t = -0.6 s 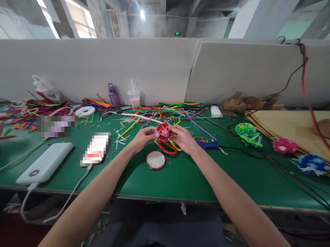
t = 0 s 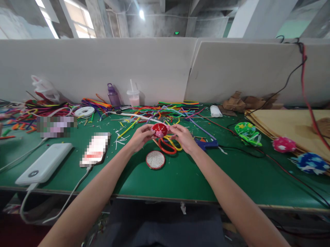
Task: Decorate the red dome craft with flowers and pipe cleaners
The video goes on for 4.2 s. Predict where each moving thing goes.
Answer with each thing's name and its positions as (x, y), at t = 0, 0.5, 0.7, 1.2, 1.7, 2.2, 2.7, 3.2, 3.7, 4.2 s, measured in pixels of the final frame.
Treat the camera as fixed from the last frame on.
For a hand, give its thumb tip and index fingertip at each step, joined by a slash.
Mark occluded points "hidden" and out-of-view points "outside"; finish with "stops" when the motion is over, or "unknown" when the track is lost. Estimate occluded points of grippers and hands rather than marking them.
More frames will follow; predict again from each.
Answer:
red dome craft with flowers: (160, 130) (160, 131) (161, 131) (160, 131) (162, 135) (163, 140) (164, 140) (164, 140) (160, 135) (158, 130)
left hand: (156, 132)/(157, 128) (156, 132)/(156, 128) (157, 132)/(158, 129) (156, 131)/(157, 128) (159, 132)/(162, 130) (161, 135)/(164, 134) (162, 134)/(163, 136) (162, 135)/(163, 135) (157, 129)/(159, 128) (154, 127)/(154, 127)

